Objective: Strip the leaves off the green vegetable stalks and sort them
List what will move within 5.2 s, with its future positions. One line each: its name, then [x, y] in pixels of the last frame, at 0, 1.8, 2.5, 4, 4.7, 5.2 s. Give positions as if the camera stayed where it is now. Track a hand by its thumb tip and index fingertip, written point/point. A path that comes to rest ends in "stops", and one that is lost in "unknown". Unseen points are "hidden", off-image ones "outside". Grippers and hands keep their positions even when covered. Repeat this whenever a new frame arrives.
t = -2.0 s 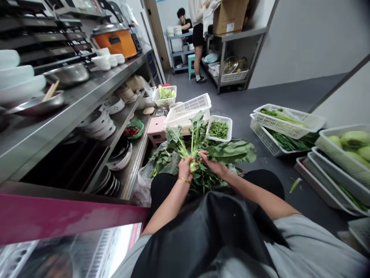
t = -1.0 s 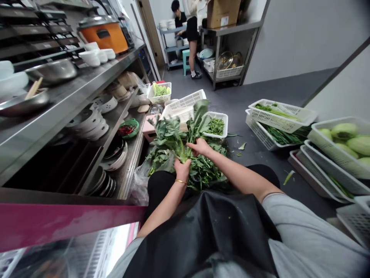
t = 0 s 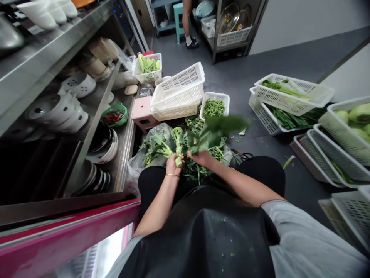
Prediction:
green vegetable stalk: [179, 146] [177, 149] [182, 154] [183, 148] [186, 151] [187, 156]
green vegetable stalk: [165, 148] [166, 148] [174, 153] [170, 148] [171, 149] [181, 156]
left hand: [180, 153]/[178, 153] [178, 157]/[179, 154] [179, 163]/[183, 159] [186, 159]/[177, 155] [187, 161]/[181, 157] [186, 165]/[189, 161]

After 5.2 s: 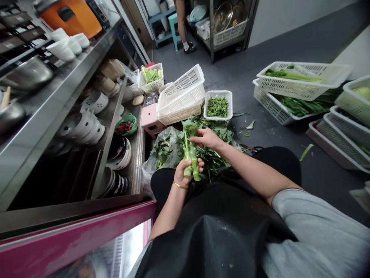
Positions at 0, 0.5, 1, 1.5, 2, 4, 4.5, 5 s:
green vegetable stalk: [194, 153] [190, 148] [189, 147] [189, 143] [193, 141] hidden hidden hidden
green vegetable stalk: [187, 153] [177, 147] [176, 146] [175, 146] [176, 145] [212, 148] [182, 140] [187, 146]
left hand: [193, 161]/[195, 157] [191, 159]/[191, 155] [192, 158]/[190, 155] [193, 156]/[186, 155] [195, 158]/[187, 155] [216, 159]/[215, 158] [188, 150]/[188, 149] [190, 146]/[191, 149]
right hand: [189, 138]/[192, 140] [199, 147]/[201, 145] [197, 150]/[201, 144] [197, 145]/[200, 146] [196, 137]/[199, 137] [303, 135]/[294, 144] [185, 145]/[190, 147] [197, 147]/[200, 151]

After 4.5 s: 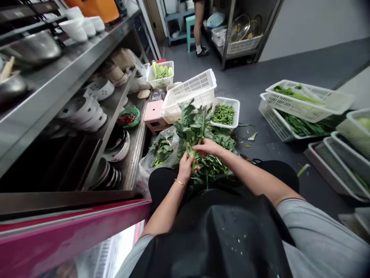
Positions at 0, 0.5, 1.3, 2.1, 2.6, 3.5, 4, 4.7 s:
green vegetable stalk: [189, 143] [192, 149] [187, 145] [196, 149] [184, 147] [183, 145] [195, 144] [189, 149]
left hand: [194, 154]/[193, 153] [196, 150]/[195, 153] [194, 160]/[193, 151] [204, 165]/[199, 158] [198, 158]/[193, 154] [197, 154]/[190, 153] [197, 156]/[193, 152] [197, 159]/[193, 156]
right hand: [191, 148]/[196, 151] [203, 152]/[205, 157] [202, 152]/[200, 156] [199, 144]/[205, 148] [202, 158]/[204, 160] [198, 163]/[203, 166] [205, 127]/[211, 132] [204, 155]/[204, 158]

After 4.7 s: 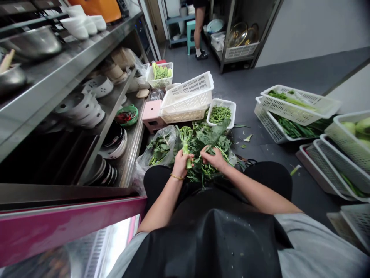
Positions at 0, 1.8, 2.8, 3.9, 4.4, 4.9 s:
green vegetable stalk: [186, 145] [195, 151] [193, 152] [198, 153] [196, 147] [201, 167]
right hand: [200, 151]/[200, 154] [195, 146]/[201, 151] [206, 167]/[204, 163] [207, 145]/[207, 145] [201, 145]/[204, 147] [199, 157]/[199, 157]

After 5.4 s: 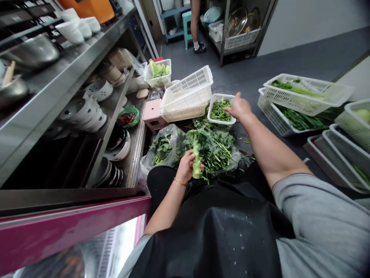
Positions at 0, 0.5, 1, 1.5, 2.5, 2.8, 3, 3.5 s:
green vegetable stalk: [196, 154] [201, 162] [201, 170] [198, 161] [192, 154] [191, 149] [197, 146] [199, 137]
left hand: [196, 154]/[196, 152] [206, 158]/[201, 155] [199, 154]/[207, 160] [195, 153]/[198, 156] [190, 144]/[198, 145] [189, 143]/[195, 149] [193, 141]/[198, 147] [194, 131]/[200, 136]
right hand: [218, 108]/[222, 111] [199, 144]/[205, 148] [203, 157]/[207, 160] [205, 158]/[203, 152] [206, 142]/[207, 142] [199, 137]/[199, 138] [198, 134]/[199, 137] [200, 127]/[198, 124]

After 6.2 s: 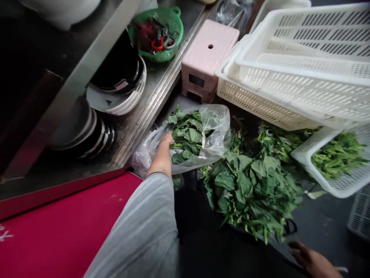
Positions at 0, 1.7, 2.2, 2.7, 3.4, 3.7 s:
leafy green vegetable stalk: [188, 131] [194, 127] [215, 167] [207, 150] [151, 33] [286, 170]
leafy green vegetable stalk: hidden hidden [192, 138] [194, 138] [322, 58] hidden
left hand: [175, 142]/[172, 135] [192, 150]/[192, 148] [195, 172]/[202, 168] unknown
right hand: [292, 248]/[291, 248] [267, 219]/[256, 208] [215, 147]/[217, 150] [209, 148]/[208, 144] [285, 134]/[276, 127] unknown

